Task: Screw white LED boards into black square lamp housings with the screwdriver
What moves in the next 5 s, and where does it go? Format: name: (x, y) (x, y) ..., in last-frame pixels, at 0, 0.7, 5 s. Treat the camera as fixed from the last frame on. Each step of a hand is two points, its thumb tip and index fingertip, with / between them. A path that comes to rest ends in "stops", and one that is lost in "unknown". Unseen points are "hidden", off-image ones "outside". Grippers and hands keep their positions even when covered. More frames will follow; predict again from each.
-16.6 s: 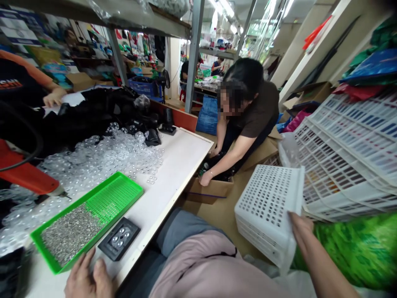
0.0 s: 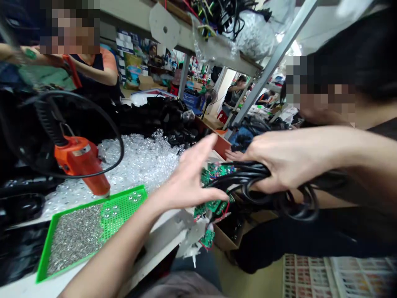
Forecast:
bundle of black cords with LED boards: (239, 178) (210, 158) (208, 175)
left hand: (226, 193)/(212, 139) (203, 165)/(203, 153) unknown
right hand: (239, 159)/(250, 158) (220, 158)/(222, 154) (301, 173)/(295, 167)

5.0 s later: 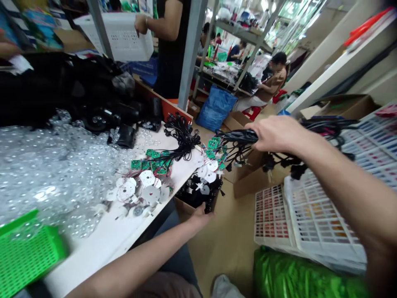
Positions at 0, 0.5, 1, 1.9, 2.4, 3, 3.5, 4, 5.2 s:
bundle of black cords with LED boards: (239, 142) (255, 61) (201, 110) (170, 139) stops
single black cord with LED board: hidden hidden (154, 182) (106, 186) (110, 190) (161, 171) (155, 168) (141, 157) (135, 177)
right hand: (255, 143)/(249, 136) (293, 14)/(341, 44) unknown

